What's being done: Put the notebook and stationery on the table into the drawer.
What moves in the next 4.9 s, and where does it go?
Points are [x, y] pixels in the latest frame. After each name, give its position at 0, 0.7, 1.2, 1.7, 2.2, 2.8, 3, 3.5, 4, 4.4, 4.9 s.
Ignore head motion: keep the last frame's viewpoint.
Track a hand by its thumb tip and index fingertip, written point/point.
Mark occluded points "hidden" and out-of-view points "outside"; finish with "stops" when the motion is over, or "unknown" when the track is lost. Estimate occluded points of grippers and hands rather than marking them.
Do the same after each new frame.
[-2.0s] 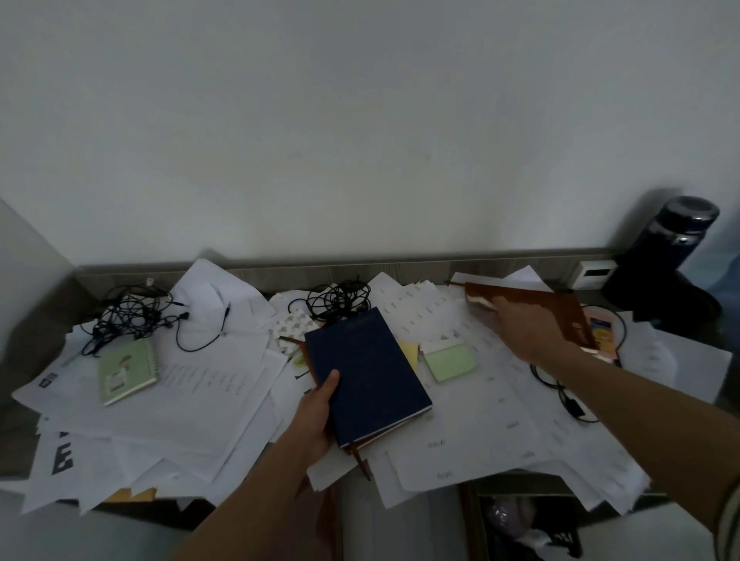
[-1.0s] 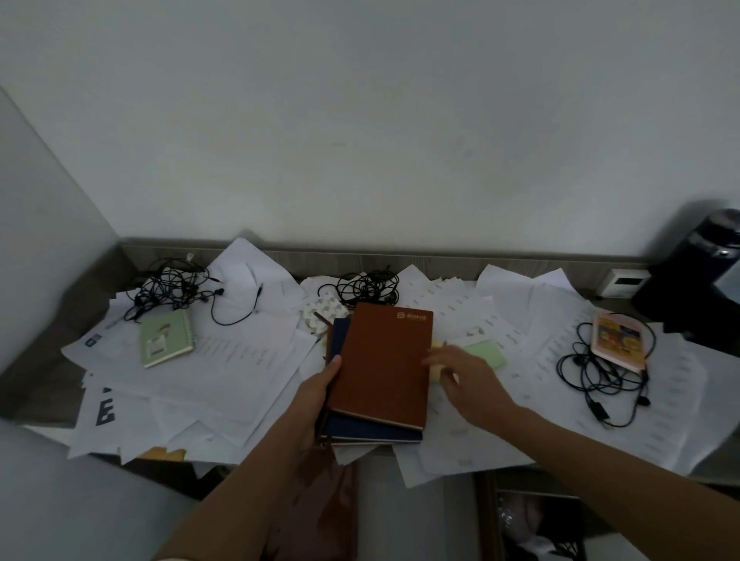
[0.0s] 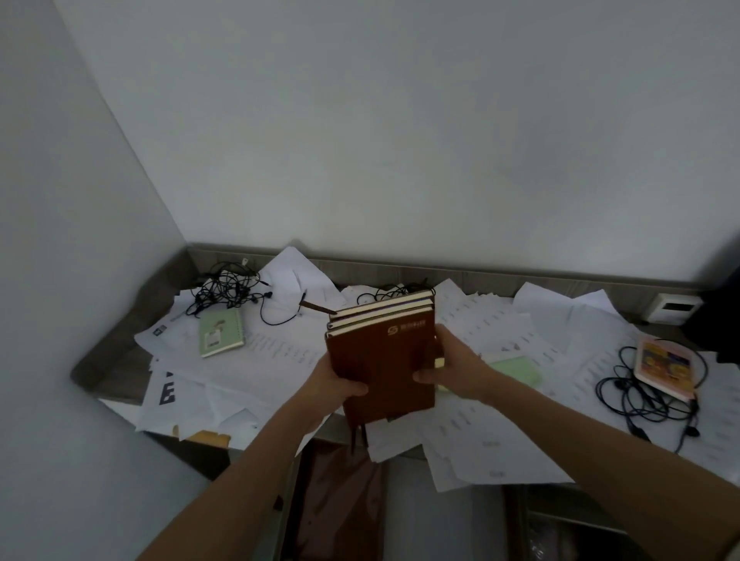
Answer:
dark blue notebook stack: [380, 307] [440, 533] hidden hidden hidden hidden hidden hidden hidden hidden hidden
brown leather notebook: [385, 368] [414, 441] outside [339, 498] [343, 500] [353, 491] stops
white-fronted drawer: [405, 507] [405, 507] [410, 535] [411, 525] [414, 524] [407, 509] stops
left hand: [369, 394]/[367, 350] [338, 401]/[373, 448] [272, 531]/[271, 550] [272, 560]/outside outside [279, 554]/outside [302, 497]/[301, 514] [281, 398]/[276, 397] [226, 332]/[217, 324] [244, 335]/[233, 309] [242, 312]/[236, 300]
right hand: [413, 376]/[414, 335] [420, 410]/[419, 436] [375, 515]/[382, 534] [355, 466]/[361, 467] [345, 501]/[376, 475] [379, 515]/[385, 493] [408, 483]/[404, 473] [403, 388]/[403, 380] [345, 327]/[356, 308] [347, 326]/[360, 310] [342, 328]/[372, 294]

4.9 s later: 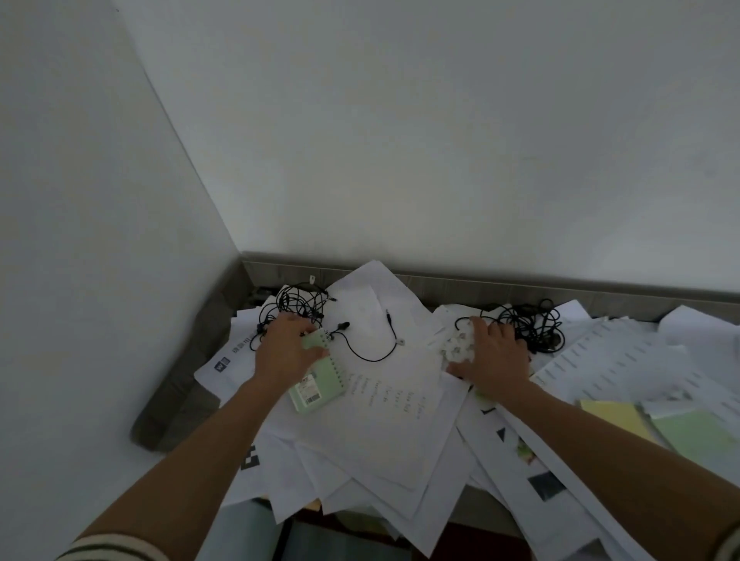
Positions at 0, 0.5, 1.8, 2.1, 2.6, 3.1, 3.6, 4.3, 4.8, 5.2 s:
green spiral notepad: [312, 374] [430, 383] [522, 439] [588, 470] [581, 472] [579, 472] [575, 472] [675, 488] [721, 514] [722, 513]
white patterned notepad: [462, 346] [530, 343] [538, 427] [603, 451] hidden hidden hidden hidden hidden hidden
yellow sticky note pad: [616, 419] [616, 419] [616, 430] [664, 381] [613, 450] [615, 450] [588, 454] hidden hidden hidden
green sticky note pad: [695, 431] [695, 431] [695, 431] [695, 431] [698, 438] [701, 445] [626, 457] [738, 475] outside outside
left hand: [326, 349]/[315, 333] [406, 360]/[414, 357] [526, 426]/[526, 408] [592, 452]/[585, 436] [592, 447]/[580, 439] [583, 436]/[580, 435] [559, 419]/[579, 433] [710, 465]/[685, 451] outside/[693, 458] outside/[695, 461]
right hand: [445, 364]/[477, 321] [531, 341]/[532, 332] [602, 416]/[610, 396] [692, 371]/[681, 374] [650, 416]/[655, 416] [680, 411]/[696, 410] [633, 431]/[642, 433] outside outside outside

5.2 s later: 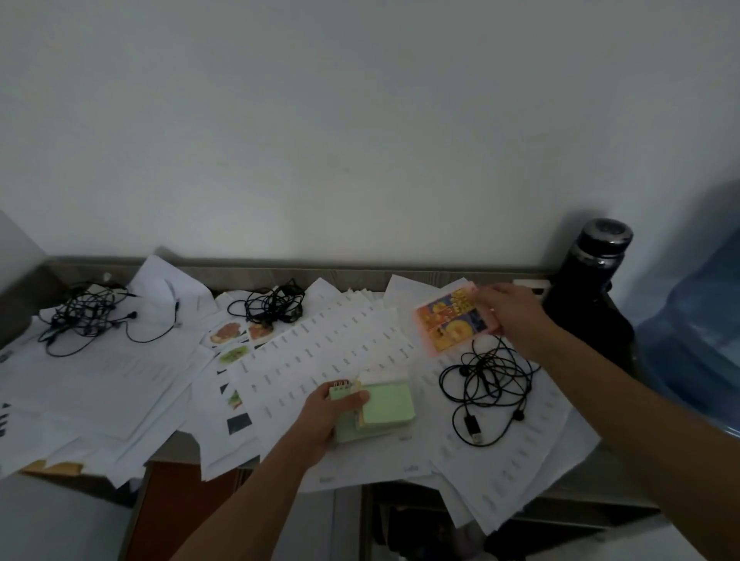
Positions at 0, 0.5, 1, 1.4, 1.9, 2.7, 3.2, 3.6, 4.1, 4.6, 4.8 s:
green spiral notepad: [356, 423] [361, 429] [279, 495] outside outside hidden hidden hidden hidden hidden hidden
pink cartoon notepad: [456, 319] [376, 396] [295, 453] [238, 539] [287, 542] [339, 551] stops
tangled black cable: [490, 382] [490, 382] [490, 382] [490, 382] [490, 382] [490, 382] [490, 382] [490, 382] [492, 373] [358, 327] [292, 400]
left hand: [370, 396]/[359, 390] [362, 388]/[367, 391] [279, 441]/[297, 438] [209, 560]/[225, 538] [271, 542]/[271, 506] [326, 547]/[322, 555] [279, 524]/[281, 513] [251, 440]/[250, 433] [303, 425]/[298, 389] [269, 418]/[271, 391] [215, 441]/[217, 416]
right hand: [467, 290]/[471, 297] [396, 385]/[405, 392] [313, 454]/[315, 432] [245, 555]/[263, 521] [368, 527]/[375, 519] outside [364, 535]/[355, 527] [376, 413]/[379, 375] [488, 381]/[498, 359] [346, 334]/[341, 319] [274, 424]/[260, 419]

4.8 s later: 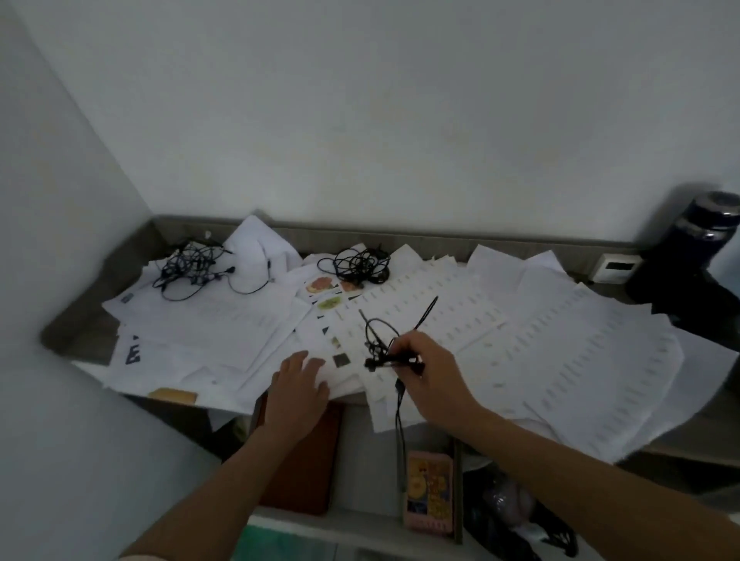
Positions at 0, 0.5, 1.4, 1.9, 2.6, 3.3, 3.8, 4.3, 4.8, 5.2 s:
tangled black cable: [393, 350] [361, 471] [376, 486] [376, 486] [376, 486] [376, 486] hidden hidden hidden hidden
tangled black cable: [360, 266] [360, 266] [360, 269] [354, 266] [369, 451] [374, 464] stops
tangled black earphones: [192, 266] [192, 266] [192, 266] [192, 266] [192, 266] [192, 266] [192, 266] [208, 263] [212, 256] [206, 259]
left hand: [323, 383]/[321, 362] [287, 439]/[280, 418] [371, 284]/[348, 253] [351, 277]/[344, 269] [358, 465]/[354, 438] [307, 447]/[318, 438] [201, 328]/[190, 316] [239, 284]/[212, 263] [204, 263]/[197, 257] [197, 275]/[185, 272]
right hand: [399, 362]/[391, 355] [368, 485]/[359, 451] [391, 334]/[405, 313] [397, 332]/[411, 313] [410, 423]/[407, 411] [388, 451]/[388, 450] [297, 324]/[300, 304] [281, 314]/[299, 294] [284, 313]/[297, 290] [302, 311]/[311, 293]

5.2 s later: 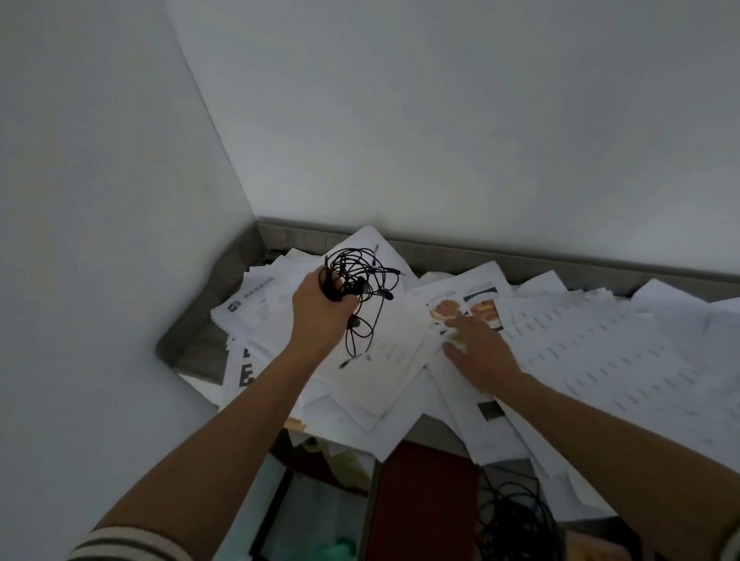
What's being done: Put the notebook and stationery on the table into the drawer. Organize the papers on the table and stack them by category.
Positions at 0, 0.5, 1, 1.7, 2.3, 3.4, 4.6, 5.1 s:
tangled black earphones: [357, 280] [530, 477] [535, 541] [545, 555] [545, 555] hidden hidden hidden
white-fronted drawer: [491, 515] [491, 515] [491, 515] [480, 528] [496, 535] [484, 482] stops
left hand: [351, 299]/[341, 296] [525, 510]/[515, 487] [523, 556]/[517, 493] outside outside/[459, 551] [467, 480]/[462, 424] [696, 423]/[668, 375] [666, 416]/[640, 372]
right hand: [444, 343]/[450, 320] [607, 531]/[596, 513] outside outside outside [605, 525]/[624, 452] outside outside

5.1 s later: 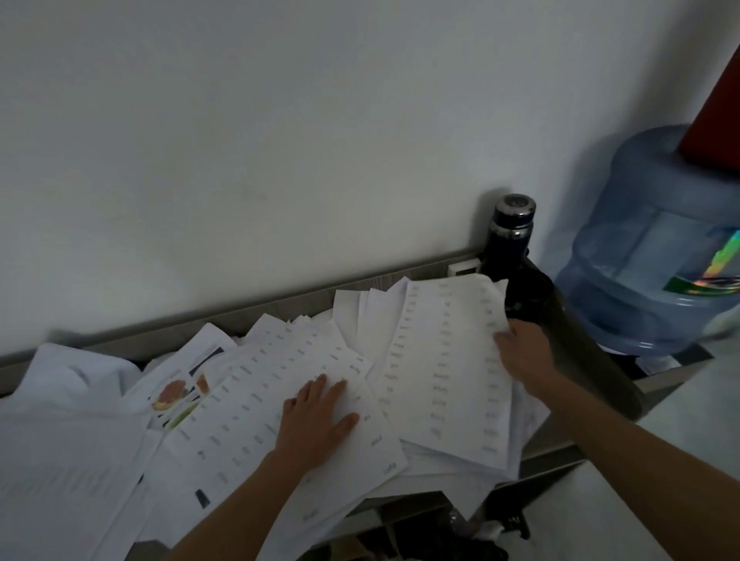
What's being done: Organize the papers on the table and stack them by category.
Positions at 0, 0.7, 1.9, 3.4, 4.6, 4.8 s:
sheets with handwritten word columns: [449, 368] [451, 279] [314, 437] [311, 379] [266, 507] [256, 532]
white sheets with large characters: hidden [359, 408] [359, 408] [412, 386] [337, 353] [317, 436]
left hand: [354, 410]/[339, 376] [280, 384]/[271, 365] [239, 434]/[237, 432] [257, 370]/[254, 364] unknown
right hand: [501, 333]/[498, 337] [499, 249]/[493, 251] [326, 409]/[347, 385] [389, 308]/[395, 312] [397, 332]/[404, 326] [355, 399]/[364, 388]

